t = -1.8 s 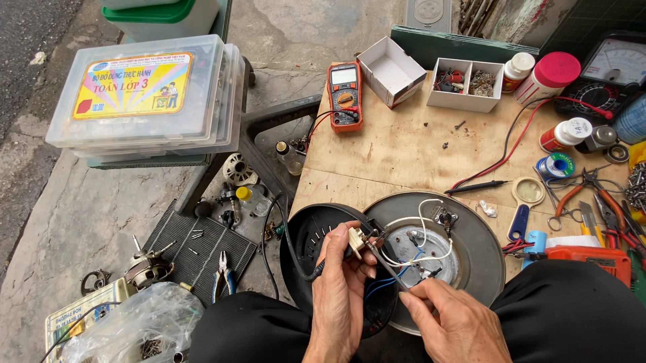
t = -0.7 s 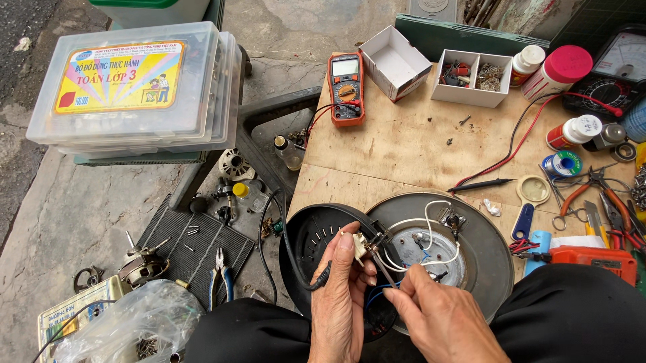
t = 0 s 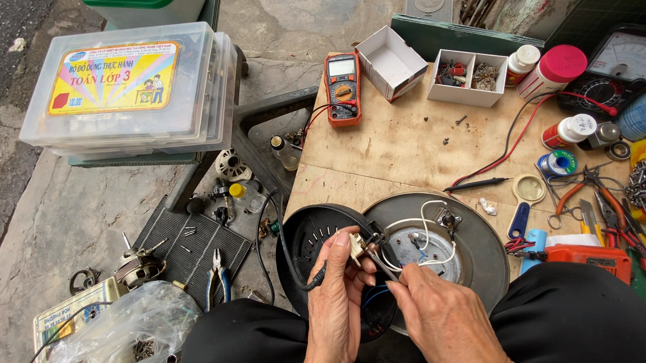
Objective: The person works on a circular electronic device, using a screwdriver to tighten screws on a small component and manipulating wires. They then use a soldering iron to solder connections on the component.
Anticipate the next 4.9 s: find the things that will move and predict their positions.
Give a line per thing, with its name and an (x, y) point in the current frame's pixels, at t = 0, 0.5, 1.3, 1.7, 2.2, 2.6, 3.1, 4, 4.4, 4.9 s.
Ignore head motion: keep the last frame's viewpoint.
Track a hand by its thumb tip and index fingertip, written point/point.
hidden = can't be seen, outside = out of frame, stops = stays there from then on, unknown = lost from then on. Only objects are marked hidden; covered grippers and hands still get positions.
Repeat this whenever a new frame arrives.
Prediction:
orange and blue screwdriver: (390, 274) (390, 278) (392, 276) (397, 264) (426, 226) (446, 229) (416, 280) (456, 260) (500, 169) (491, 169)
cream socket on black power cord plug: (356, 247) (358, 249) (357, 246) (355, 240) (352, 240) (343, 241) (346, 253) (350, 262) (331, 252) (313, 242)
left hand: (343, 238)/(358, 231) (344, 239)/(360, 231) (344, 237)/(358, 228) (339, 229)/(357, 223) (335, 228)/(355, 223) (326, 230)/(346, 224) (333, 241)/(348, 237) (340, 246)/(345, 250) unknown
right hand: (392, 288)/(411, 293) (398, 297)/(415, 309) (392, 296)/(410, 291) (405, 284)/(422, 294) (428, 239)/(430, 264) (443, 244)/(461, 283) (400, 283)/(401, 276) (445, 284)/(445, 282) (460, 155)/(461, 160) (481, 159)/(492, 137)

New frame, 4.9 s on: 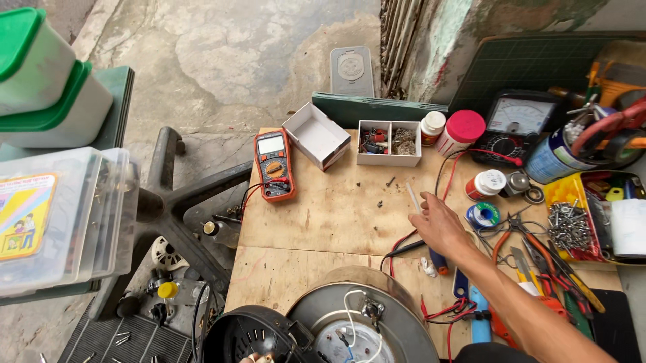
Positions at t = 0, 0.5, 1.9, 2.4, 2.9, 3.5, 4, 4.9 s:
orange and blue screwdriver: (426, 230) (385, 224) stops
cream socket on black power cord plug: (252, 346) (234, 336) outside outside outside outside outside outside
right hand: (414, 222)/(422, 197) (474, 301)/(462, 288) unknown

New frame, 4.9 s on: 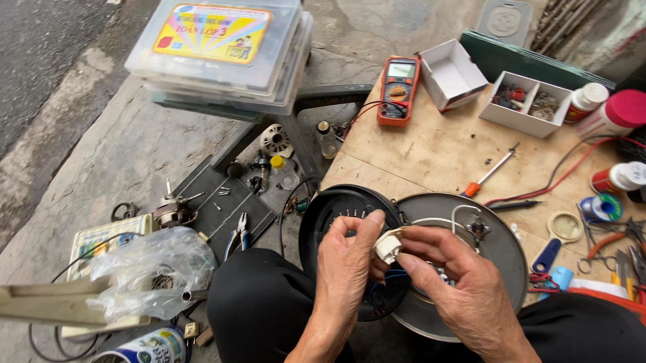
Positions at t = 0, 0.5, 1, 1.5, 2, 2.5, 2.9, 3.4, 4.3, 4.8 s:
cream socket on black power cord plug: (388, 246) (379, 246) (380, 250) (337, 246) (337, 242) (391, 256) (452, 246) (439, 243) (433, 242) (438, 248)
left hand: (378, 213)/(374, 234) (364, 213)/(353, 224) (379, 217)/(384, 218) (337, 216)/(353, 224) (336, 213)/(355, 222) (392, 233)/(385, 224) (426, 229)/(423, 217) (409, 233)/(409, 214) (404, 235)/(400, 215) (410, 245)/(403, 228)
right hand: (403, 264)/(399, 238) (409, 263)/(400, 224) (472, 276)/(464, 236) outside outside outside (617, 256)/(584, 234) (449, 268)/(447, 233) (430, 268)/(437, 230) (421, 268)/(439, 225)

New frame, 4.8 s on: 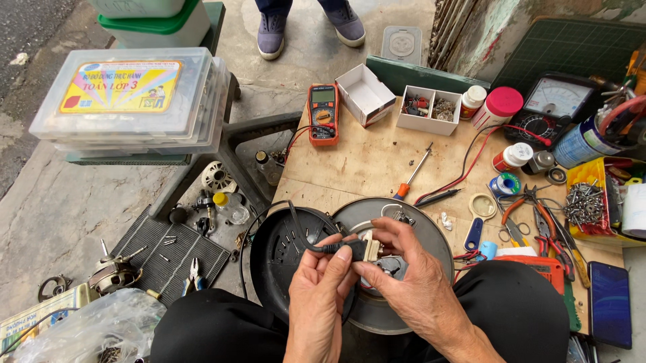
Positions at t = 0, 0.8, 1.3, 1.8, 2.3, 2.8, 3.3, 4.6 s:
cream socket on black power cord plug: (369, 248) (393, 265) (306, 204) (211, 205) (213, 214) (283, 217) (191, 208) (315, 263)
round black plastic base cover: (283, 254) (283, 254) (283, 254) (308, 266) (345, 275) (370, 313) (372, 323) (364, 338)
round metal cooker body with wires: (388, 264) (388, 264) (388, 264) (388, 264) (403, 229) (401, 237) (397, 241) (388, 252)
left hand: (344, 251)/(338, 237) (379, 295)/(375, 259) (310, 236)/(296, 205) (232, 221)/(209, 216) (228, 233)/(206, 222) (292, 235)/(276, 217) (223, 213)/(183, 202) (329, 261)/(317, 255)
right hand: (359, 269)/(368, 227) (387, 289)/(380, 237) (412, 254)/(411, 222) (348, 288)/(364, 267) (407, 258)/(406, 242) (413, 261)/(409, 247) (411, 273)/(406, 257) (376, 275)/(379, 272)

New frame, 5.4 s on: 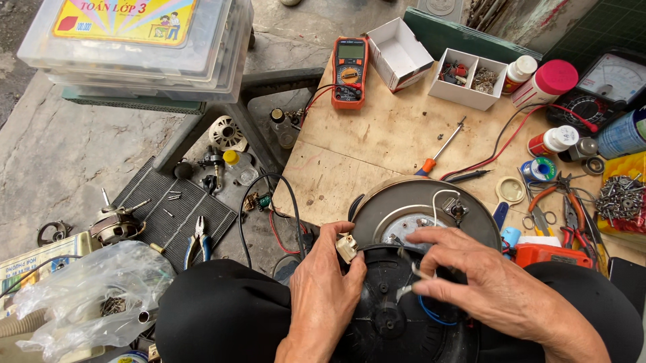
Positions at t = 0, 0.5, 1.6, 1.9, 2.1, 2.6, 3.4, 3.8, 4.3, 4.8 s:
cream socket on black power cord plug: (346, 248) (353, 260) (361, 264) (372, 274) (376, 278) (368, 268) (361, 261) (357, 259) (338, 271) (355, 273)
left hand: (359, 257)/(350, 231) (387, 252)/(390, 234) (393, 250)/(403, 266) (401, 266)/(405, 285) (403, 270)/(401, 291) (396, 265)/(399, 257) (390, 254)/(389, 263) (383, 250)/(381, 250) (373, 254)/(364, 234) (392, 265)/(395, 260)
right hand: (420, 287)/(432, 288) (414, 267)/(416, 279) (419, 255)/(407, 251) (410, 238)/(393, 241) (405, 246)/(400, 256) (418, 241)/(417, 249) (426, 235)/(415, 237) (402, 261)/(399, 260) (407, 257)/(393, 255) (403, 256)/(407, 290)

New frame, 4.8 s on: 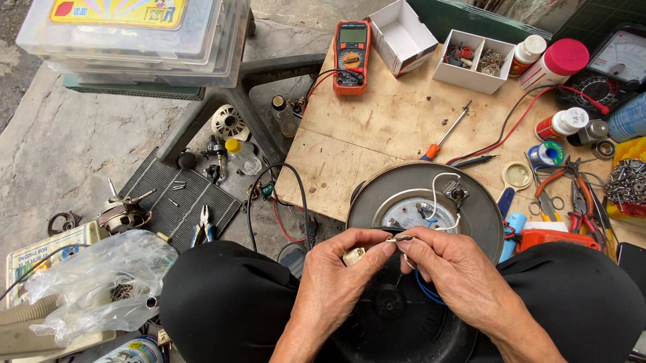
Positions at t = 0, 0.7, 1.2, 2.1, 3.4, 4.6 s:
cream socket on black power cord plug: (353, 256) (350, 252) (351, 252) (354, 258) (360, 259) (366, 228)
left hand: (391, 247)/(394, 243) (379, 243)/(380, 253) (382, 242)/(381, 255) (386, 248)/(385, 265) (374, 271)/(378, 235) (376, 250)/(347, 200)
right hand: (402, 240)/(406, 274) (403, 263)/(395, 252) (406, 264)/(395, 259) (398, 226)/(386, 223) (406, 220)/(398, 212) (370, 229)/(362, 217)

